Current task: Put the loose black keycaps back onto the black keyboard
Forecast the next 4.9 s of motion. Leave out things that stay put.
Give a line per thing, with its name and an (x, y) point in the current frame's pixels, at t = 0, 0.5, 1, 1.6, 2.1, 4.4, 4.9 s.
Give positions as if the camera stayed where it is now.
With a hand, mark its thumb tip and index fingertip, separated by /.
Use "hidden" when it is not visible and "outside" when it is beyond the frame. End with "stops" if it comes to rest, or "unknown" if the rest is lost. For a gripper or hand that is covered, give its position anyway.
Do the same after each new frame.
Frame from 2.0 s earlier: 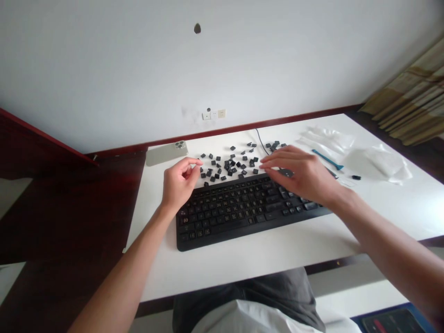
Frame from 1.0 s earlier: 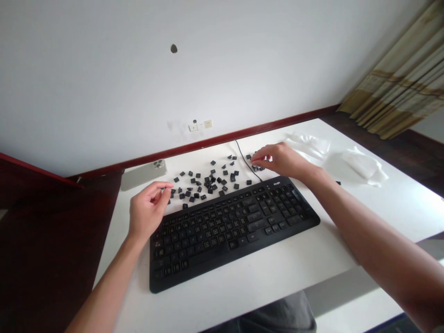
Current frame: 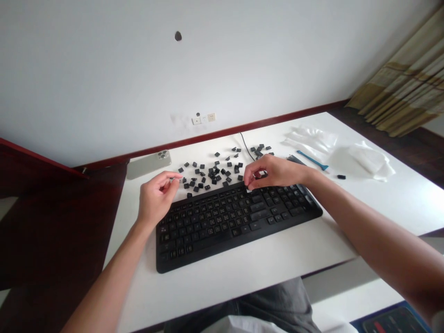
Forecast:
black keycap: (247, 188) (245, 197) (242, 198) hidden hidden hidden hidden
left hand: (178, 181)/(181, 180) (181, 183)/(184, 182) (180, 183)/(184, 182) (180, 183)/(184, 182) (156, 174)/(156, 169) (119, 187)/(117, 181) (168, 263)/(147, 235)
right hand: (249, 190)/(248, 188) (247, 197)/(245, 199) (249, 200)/(241, 198) (261, 171)/(253, 165) (278, 179)/(273, 175) (270, 154)/(265, 154) (272, 148)/(267, 149)

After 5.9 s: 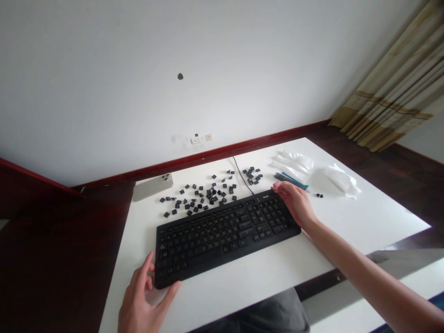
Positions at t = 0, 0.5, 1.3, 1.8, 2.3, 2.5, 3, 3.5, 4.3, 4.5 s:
left hand: (174, 278)/(152, 251) (133, 212)/(138, 212) (157, 222)/(163, 227) (143, 216)/(151, 223) (117, 196)/(126, 194) (119, 196)/(127, 193) (121, 195)/(128, 193) (122, 195)/(129, 193) (126, 194)/(132, 191) (126, 194)/(133, 191)
right hand: (282, 182)/(276, 187) (272, 188)/(269, 190) (271, 188)/(268, 189) (265, 187)/(265, 187) (226, 200)/(224, 200) (225, 200)/(224, 202) (227, 197)/(225, 202) (252, 165)/(249, 165) (253, 175)/(250, 176) (252, 175)/(251, 177)

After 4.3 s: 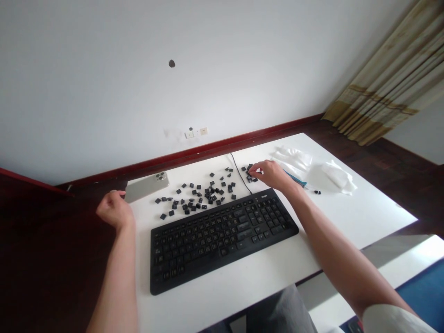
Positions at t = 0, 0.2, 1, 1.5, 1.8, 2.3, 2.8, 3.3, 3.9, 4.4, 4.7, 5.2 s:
black keycap: hidden hidden hidden (231, 190) (271, 183) (285, 195) (272, 196) (261, 206) (261, 207) stops
right hand: (252, 172)/(250, 174) (251, 173)/(250, 174) (238, 180)/(235, 180) (229, 185)/(230, 187) (272, 179)/(272, 182) (288, 194)/(286, 192) (273, 199)/(270, 194) (262, 207)/(260, 211) (264, 206)/(259, 208) (264, 207)/(260, 212) (266, 214)/(264, 221) (263, 209)/(263, 216)

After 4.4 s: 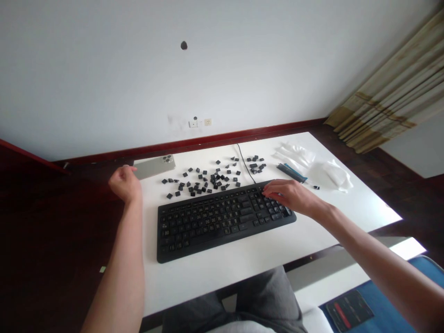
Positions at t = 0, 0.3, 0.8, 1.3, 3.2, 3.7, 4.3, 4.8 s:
black keycap: hidden hidden hidden hidden (255, 162) (252, 190) (254, 190) (248, 182)
right hand: (268, 194)/(263, 198) (268, 201)/(265, 207) (266, 197)/(265, 203) (260, 158)/(254, 161) (257, 164)/(252, 161) (255, 192)/(251, 191) (253, 190)/(253, 192) (249, 185)/(243, 179)

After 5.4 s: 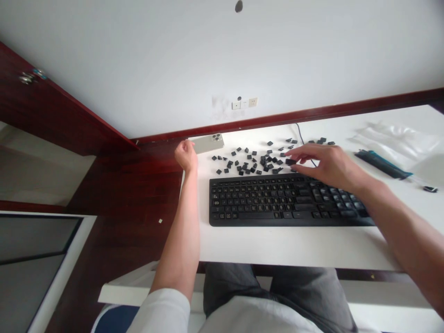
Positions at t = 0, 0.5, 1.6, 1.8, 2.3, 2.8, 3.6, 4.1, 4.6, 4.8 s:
black keycap: (291, 162) (217, 201) (213, 205) stops
right hand: (291, 166)/(285, 158) (222, 206)/(214, 200) (217, 206)/(213, 209) (217, 204)/(213, 209) (216, 205)/(213, 210) (219, 207)/(214, 210) (215, 205)/(214, 209) (217, 203)/(212, 202) (215, 205)/(215, 209) (217, 207)/(217, 210)

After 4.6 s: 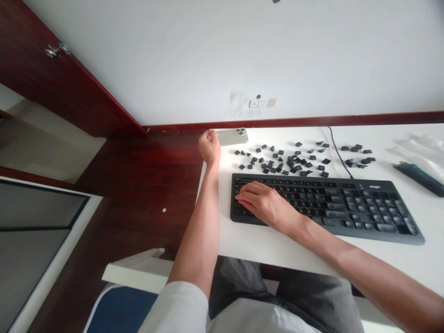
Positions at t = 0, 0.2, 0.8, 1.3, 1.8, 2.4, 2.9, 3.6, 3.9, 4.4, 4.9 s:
black keycap: hidden hidden hidden hidden hidden (279, 165) (283, 164) (266, 173) (258, 174) (249, 182) (247, 185)
right hand: (240, 200)/(238, 204) (242, 202)/(240, 205) (245, 210)/(238, 205) (265, 187)/(251, 186) (315, 131)/(303, 133) (286, 166)/(277, 168) (291, 164)/(282, 166) (270, 177)/(261, 177) (263, 177)/(255, 176) (255, 184)/(247, 183) (253, 186)/(248, 184)

